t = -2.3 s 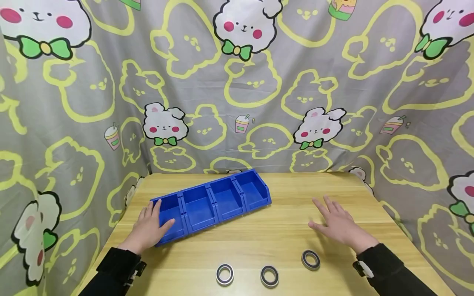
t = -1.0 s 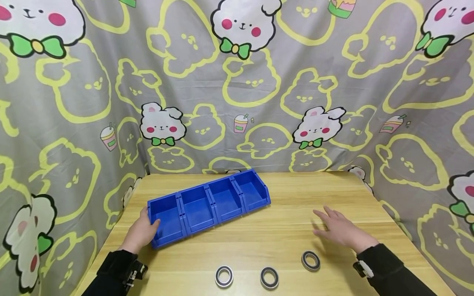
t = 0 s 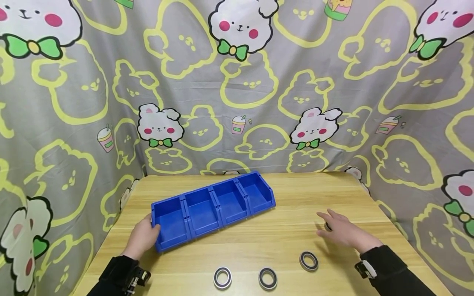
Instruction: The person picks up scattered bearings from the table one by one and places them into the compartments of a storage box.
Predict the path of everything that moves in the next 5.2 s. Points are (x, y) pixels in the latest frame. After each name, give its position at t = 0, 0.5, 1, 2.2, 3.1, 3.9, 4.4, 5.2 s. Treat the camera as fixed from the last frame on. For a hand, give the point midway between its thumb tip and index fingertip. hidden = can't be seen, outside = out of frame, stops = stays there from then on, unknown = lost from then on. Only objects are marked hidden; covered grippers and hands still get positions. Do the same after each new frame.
blue four-compartment storage box: (214, 210) (227, 215) (238, 219) (251, 222) (254, 221) stops
black and silver ring bearing: (328, 226) (328, 226) (328, 226) (331, 225) (336, 215) (304, 209) (296, 215) (297, 217)
left hand: (159, 219) (171, 219) (180, 217) (193, 216) (197, 216) stops
right hand: (322, 224) (331, 225) (335, 227) (332, 229) (337, 217) (304, 212) (298, 218) (297, 219)

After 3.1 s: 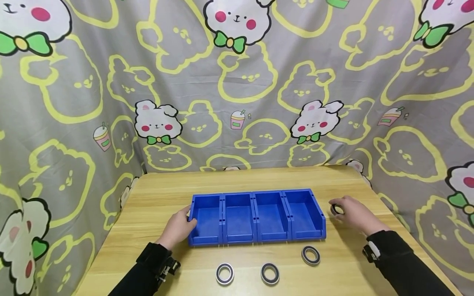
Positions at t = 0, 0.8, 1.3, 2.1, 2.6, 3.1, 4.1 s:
black and silver ring bearing: (338, 210) (305, 205) (298, 211) (298, 213) stops
right hand: (339, 212) (306, 208) (299, 214) (298, 214) (303, 211) (305, 241) (307, 261)

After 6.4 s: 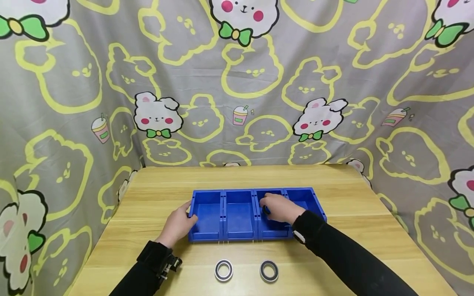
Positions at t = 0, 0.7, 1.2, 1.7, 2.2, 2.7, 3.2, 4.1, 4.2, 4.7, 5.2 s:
left hand: (198, 209) (197, 209) (197, 210) (197, 209) (197, 209) (197, 209) (197, 209) (212, 205) (223, 212) (265, 251) (282, 275)
right hand: (270, 215) (269, 217) (268, 217) (285, 198) (315, 193) (321, 201) stops

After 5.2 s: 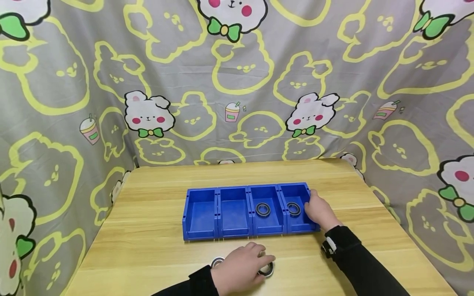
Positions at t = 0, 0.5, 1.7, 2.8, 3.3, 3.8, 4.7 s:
black and silver ring bearing: (265, 267) (266, 267) (251, 240) hidden hidden hidden (233, 211)
left hand: (276, 270) (278, 275) (261, 246) (243, 214) (243, 215) (248, 212) (243, 253)

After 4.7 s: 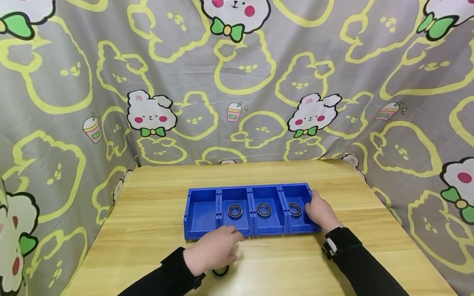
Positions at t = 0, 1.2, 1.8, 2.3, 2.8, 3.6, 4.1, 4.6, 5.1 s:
black and silver ring bearing: (220, 268) (223, 268) (222, 268) (209, 234) (208, 207) hidden hidden (204, 213) (204, 213)
left hand: (245, 253) (232, 272) (229, 272) (216, 240) (215, 212) (214, 214) (215, 212) (215, 210) (213, 208)

